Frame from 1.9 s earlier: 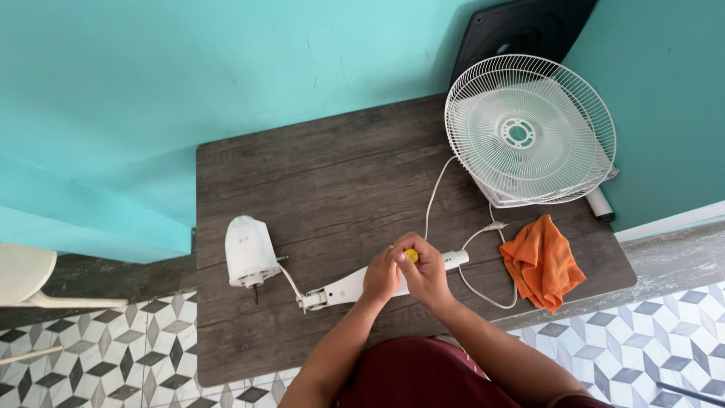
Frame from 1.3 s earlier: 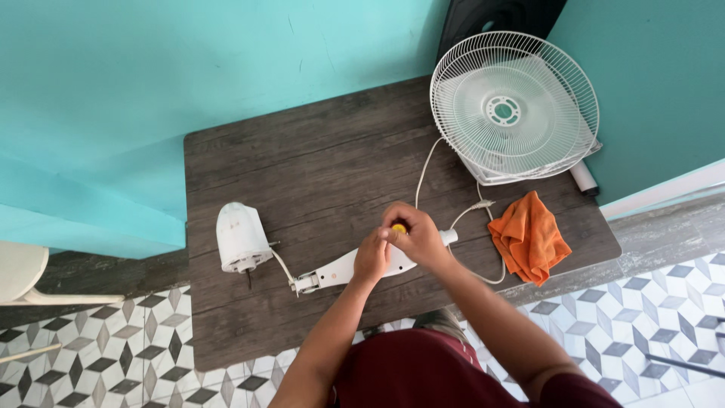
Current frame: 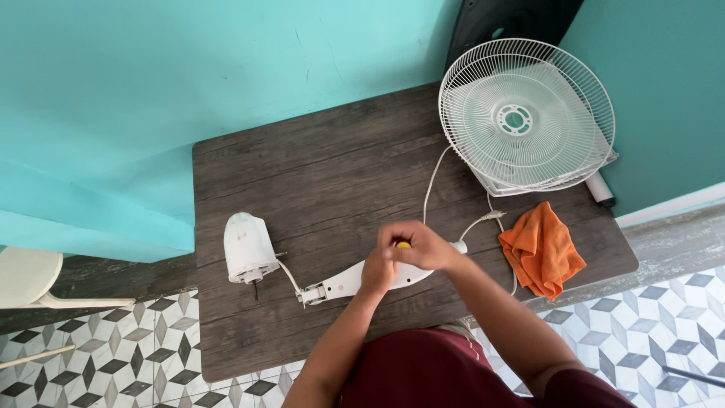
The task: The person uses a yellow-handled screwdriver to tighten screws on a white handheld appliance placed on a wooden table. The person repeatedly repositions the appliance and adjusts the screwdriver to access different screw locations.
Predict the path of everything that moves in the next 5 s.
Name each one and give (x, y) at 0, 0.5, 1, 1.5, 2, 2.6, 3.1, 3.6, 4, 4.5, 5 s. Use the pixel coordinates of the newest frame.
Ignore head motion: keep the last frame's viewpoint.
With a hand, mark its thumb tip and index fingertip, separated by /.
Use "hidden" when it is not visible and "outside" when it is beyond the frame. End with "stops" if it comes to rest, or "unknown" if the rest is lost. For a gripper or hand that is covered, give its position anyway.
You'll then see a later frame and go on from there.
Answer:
yellow and red handled screwdriver: (402, 247) (409, 254) (409, 241) (410, 248) (412, 248) (410, 258) (396, 256) (410, 243) (426, 236) (451, 273) (451, 285)
left hand: (396, 251)/(394, 240) (398, 253)/(395, 249) (400, 249)/(398, 247) (399, 254)/(392, 242) (397, 252)/(397, 247) (394, 249)/(397, 239) (397, 244)/(396, 243) (400, 257)/(390, 238) (401, 261)/(387, 234) (397, 293)/(388, 245) (398, 285)/(391, 244)
right hand: (386, 256)/(391, 256) (392, 274)/(415, 267) (397, 236)/(400, 232) (393, 265)/(416, 261) (392, 247)/(397, 246) (393, 257)/(406, 252) (385, 264)/(377, 247) (403, 243)/(394, 236) (435, 227)/(419, 221) (459, 268)/(454, 281) (452, 286)/(450, 299)

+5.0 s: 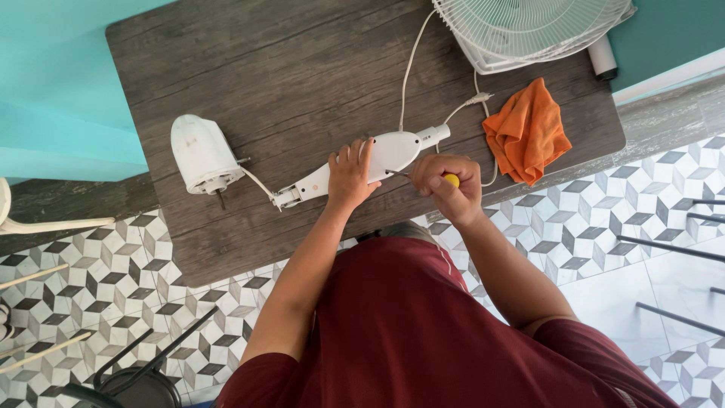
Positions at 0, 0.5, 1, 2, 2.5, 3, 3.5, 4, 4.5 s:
yellow and red handled screwdriver: (432, 178) (442, 183) (423, 184) (420, 165) (420, 153) (393, 157) (406, 176) (401, 163) (396, 156)
left hand: (379, 184)/(369, 139) (377, 180)/(368, 136) (370, 184)/(356, 140) stops
right hand: (432, 179)/(430, 193) (443, 186)/(440, 196) (413, 199)/(417, 198) (401, 172)/(405, 172) (407, 146)/(405, 153) (381, 161)/(383, 161) (391, 190)/(405, 189) (391, 161)/(388, 167) (385, 167)/(387, 170)

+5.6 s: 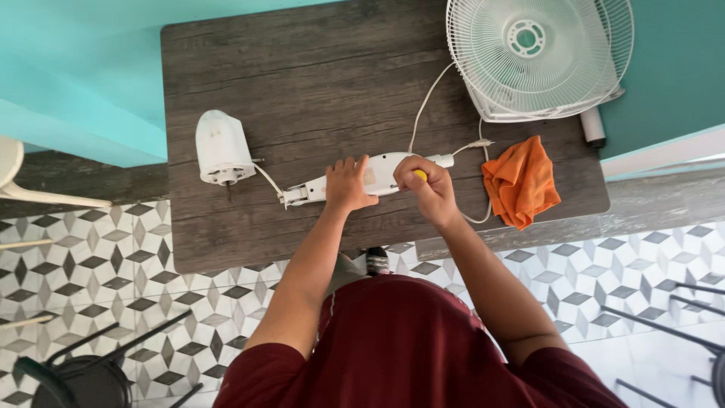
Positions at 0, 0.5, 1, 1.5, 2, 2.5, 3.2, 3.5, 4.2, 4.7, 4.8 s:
yellow and red handled screwdriver: (415, 177) (408, 170) (404, 184) (403, 187) (412, 168) (404, 211) (405, 210) (408, 193) (420, 193) (403, 197) (406, 194)
right hand: (405, 179)/(402, 188) (396, 166)/(392, 164) (389, 190)/(393, 193) (389, 187)/(392, 198) (406, 161)/(397, 164) (393, 230)/(408, 230) (393, 228)/(404, 227) (399, 201)/(399, 196) (405, 203)/(413, 209) (388, 202)/(395, 207) (391, 202)/(398, 209)

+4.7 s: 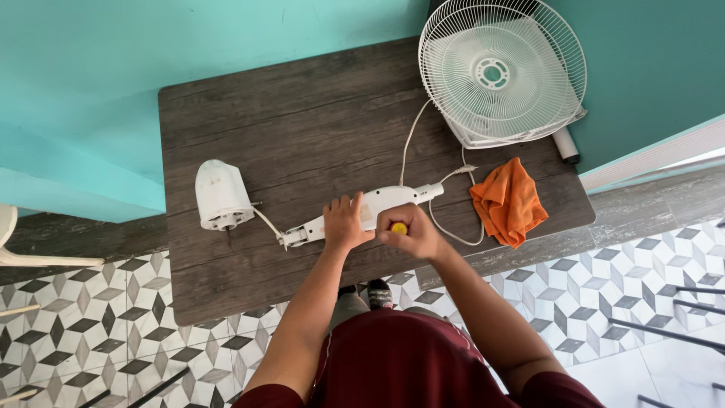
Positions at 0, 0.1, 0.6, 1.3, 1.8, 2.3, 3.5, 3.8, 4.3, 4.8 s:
yellow and red handled screwdriver: (397, 228) (400, 225) (425, 219) (418, 231) (416, 229) (411, 222) (412, 209) (407, 218) (405, 215) (408, 210)
white fan neck housing: (362, 213) (361, 218) (377, 216) (378, 218) (374, 216) (373, 214) (371, 213) stops
left hand: (369, 233)/(360, 196) (368, 234)/(359, 193) (355, 240)/(341, 212) (353, 241)/(341, 219) (351, 239)/(338, 216) (349, 238)/(337, 215) (359, 237)/(345, 205) stops
right hand: (383, 234)/(391, 239) (386, 234)/(394, 239) (422, 211)/(421, 219) (412, 236)/(424, 246) (401, 233)/(411, 239) (404, 210)/(401, 223) (418, 192)/(408, 197) (392, 221)/(400, 230) (393, 209)/(395, 219) (400, 205)/(396, 218)

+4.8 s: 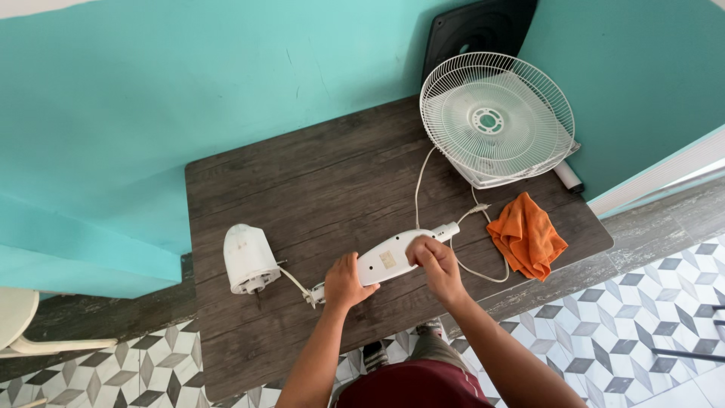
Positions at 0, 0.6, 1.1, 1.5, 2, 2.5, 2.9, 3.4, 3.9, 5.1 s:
right hand: (417, 251)/(415, 264) (417, 239)/(412, 243) (418, 246)/(415, 246) (418, 265)/(421, 266) (416, 252)/(416, 267) (423, 244)/(412, 252) (420, 244)/(417, 249) (417, 253)/(414, 257) (417, 264)/(416, 267) (424, 245)/(414, 248)

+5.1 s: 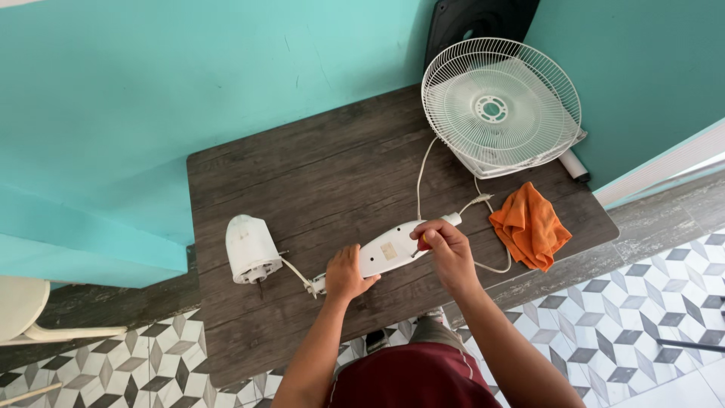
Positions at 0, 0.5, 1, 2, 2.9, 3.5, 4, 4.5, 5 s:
yellow and red handled screwdriver: (423, 244) (432, 243) (427, 259) (421, 246) (427, 256) (429, 252) (427, 255) (434, 260) (432, 264)
right hand: (427, 235)/(417, 238) (425, 240)/(429, 237) (421, 262)/(421, 266) (418, 241)/(412, 250) (420, 256)/(419, 263) (424, 245)/(420, 244) (415, 261)/(420, 269) (429, 267)/(433, 273) (424, 268)/(427, 278)

